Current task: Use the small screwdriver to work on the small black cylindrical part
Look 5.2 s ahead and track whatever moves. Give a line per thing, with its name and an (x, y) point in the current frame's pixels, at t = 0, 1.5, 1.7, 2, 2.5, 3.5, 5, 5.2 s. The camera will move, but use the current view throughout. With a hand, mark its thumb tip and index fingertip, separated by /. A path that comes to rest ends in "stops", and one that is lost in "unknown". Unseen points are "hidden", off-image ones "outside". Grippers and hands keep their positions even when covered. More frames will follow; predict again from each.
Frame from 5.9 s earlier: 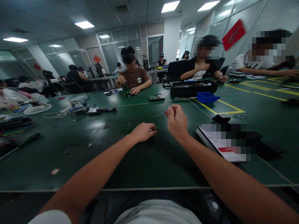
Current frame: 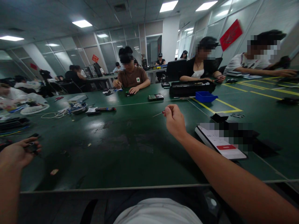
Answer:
small red-handled screwdriver: (163, 112) (163, 112) (162, 112) (161, 113) (161, 118) (156, 118) (159, 118) (160, 116)
small black cylindrical part: (31, 148) (33, 146) (47, 138) (95, 124) (147, 125) (144, 125) stops
left hand: (33, 147)/(35, 140) (38, 145)/(37, 138) (50, 139)/(51, 131) (97, 122)/(98, 116) (149, 130)/(150, 120) stops
right hand: (167, 108)/(165, 109) (167, 107)/(165, 109) (165, 108)/(164, 109) (162, 110)/(162, 111) (162, 110)/(161, 114) (157, 113)/(158, 117) (161, 111)/(159, 115) (162, 111)/(160, 114)

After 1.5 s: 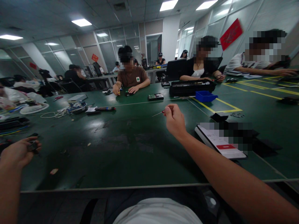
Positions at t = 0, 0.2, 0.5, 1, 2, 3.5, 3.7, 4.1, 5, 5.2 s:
small red-handled screwdriver: (163, 112) (162, 112) (161, 113) (161, 118) (156, 118) (159, 117) (159, 116) (157, 117) (161, 117) (160, 116)
small black cylindrical part: (33, 146) (47, 137) (94, 124) (147, 125) stops
left hand: (37, 145)/(36, 138) (50, 139)/(50, 131) (97, 122)/(98, 115) (149, 130)/(150, 119) (147, 129)/(149, 121) stops
right hand: (167, 107)/(165, 109) (165, 108)/(164, 109) (162, 110)/(162, 111) (162, 110)/(161, 114) (157, 113)/(158, 116) (161, 111)/(159, 115) (162, 110)/(160, 114) (157, 112)/(158, 117) (165, 109)/(163, 113) (164, 109)/(161, 114)

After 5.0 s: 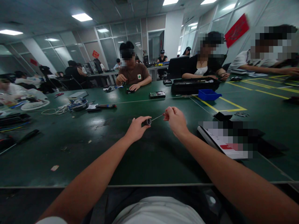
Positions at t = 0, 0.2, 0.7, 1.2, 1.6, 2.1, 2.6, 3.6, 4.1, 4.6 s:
right hand: (167, 106)/(165, 111) (166, 107)/(164, 112) (162, 107)/(163, 114) (162, 109)/(160, 116) (163, 110)/(159, 110) (169, 107)/(167, 111) (163, 109)/(161, 112) stops

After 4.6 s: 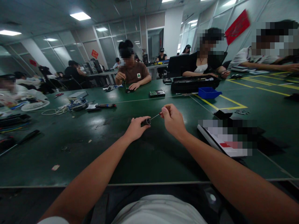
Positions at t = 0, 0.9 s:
small black cylindrical part: (146, 123) (141, 117)
left hand: (149, 126)/(151, 118) (145, 118)/(144, 114)

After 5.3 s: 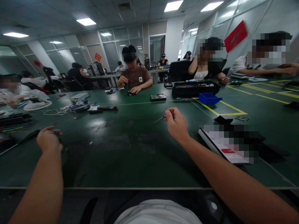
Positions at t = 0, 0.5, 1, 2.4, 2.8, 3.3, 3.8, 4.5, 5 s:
small black cylindrical part: (56, 133) (56, 134) (57, 134) (125, 118) (146, 124) stops
left hand: (54, 131)/(51, 128) (53, 132)/(52, 129) (57, 131)/(53, 127) (129, 116)/(129, 108) (149, 128)/(150, 122) stops
right hand: (167, 111)/(165, 114) (166, 111)/(165, 114) (166, 111)/(165, 114) (160, 112)/(163, 117) (166, 110)/(164, 113) (162, 113)/(161, 115) (159, 115)/(162, 120) (162, 115)/(158, 115) (168, 109)/(166, 114)

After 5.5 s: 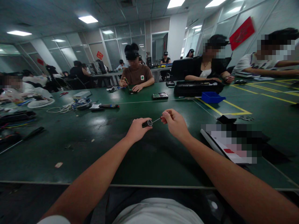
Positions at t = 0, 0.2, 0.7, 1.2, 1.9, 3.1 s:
small black cylindrical part: (148, 124) (148, 123) (147, 123) (148, 124) (148, 125) (146, 131)
left hand: (151, 128)/(152, 120) (151, 127)/(152, 120) (151, 127)/(152, 119) (151, 127)/(152, 119) (152, 129)/(152, 121) (149, 134)/(150, 132)

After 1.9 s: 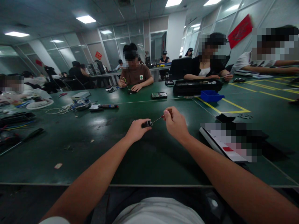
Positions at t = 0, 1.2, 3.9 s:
small black cylindrical part: (147, 124) (145, 131) (41, 141)
left hand: (151, 128)/(151, 121) (148, 133)/(149, 131) (42, 139)/(41, 134)

